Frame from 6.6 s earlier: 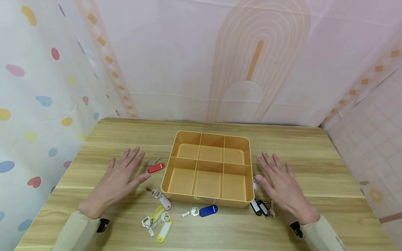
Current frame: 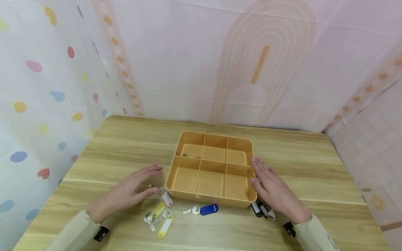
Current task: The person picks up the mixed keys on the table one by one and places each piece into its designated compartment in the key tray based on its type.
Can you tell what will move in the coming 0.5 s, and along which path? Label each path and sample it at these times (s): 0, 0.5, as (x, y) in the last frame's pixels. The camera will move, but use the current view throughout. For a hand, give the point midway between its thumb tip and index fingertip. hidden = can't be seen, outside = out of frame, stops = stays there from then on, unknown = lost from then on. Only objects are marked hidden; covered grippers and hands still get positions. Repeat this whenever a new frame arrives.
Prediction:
left hand: (152, 179) (155, 192)

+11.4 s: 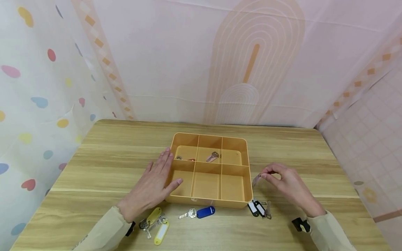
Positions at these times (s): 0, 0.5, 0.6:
key with pale lilac tag: (257, 179) (257, 168) (254, 165)
right hand: (252, 176) (251, 164) (250, 162)

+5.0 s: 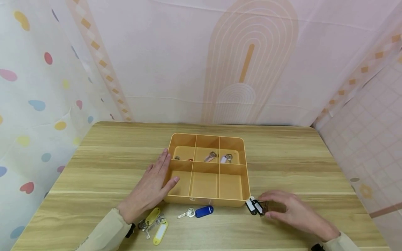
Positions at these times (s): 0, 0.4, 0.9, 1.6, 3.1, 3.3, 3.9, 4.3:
key with black tag: (259, 208) (259, 208) (259, 208) (264, 205) (259, 184) (253, 182) (240, 182) (236, 181)
right hand: (251, 206) (251, 215) (252, 215) (257, 207) (253, 181) (248, 179) (233, 178) (228, 178)

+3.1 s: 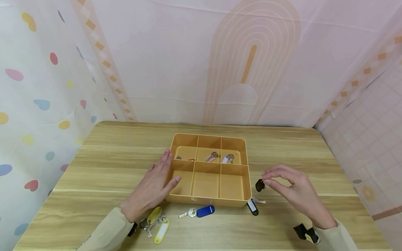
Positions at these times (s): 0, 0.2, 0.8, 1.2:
key with black tag: (260, 185) (255, 183) (241, 182) (237, 181)
right hand: (254, 181) (249, 179) (234, 178) (230, 178)

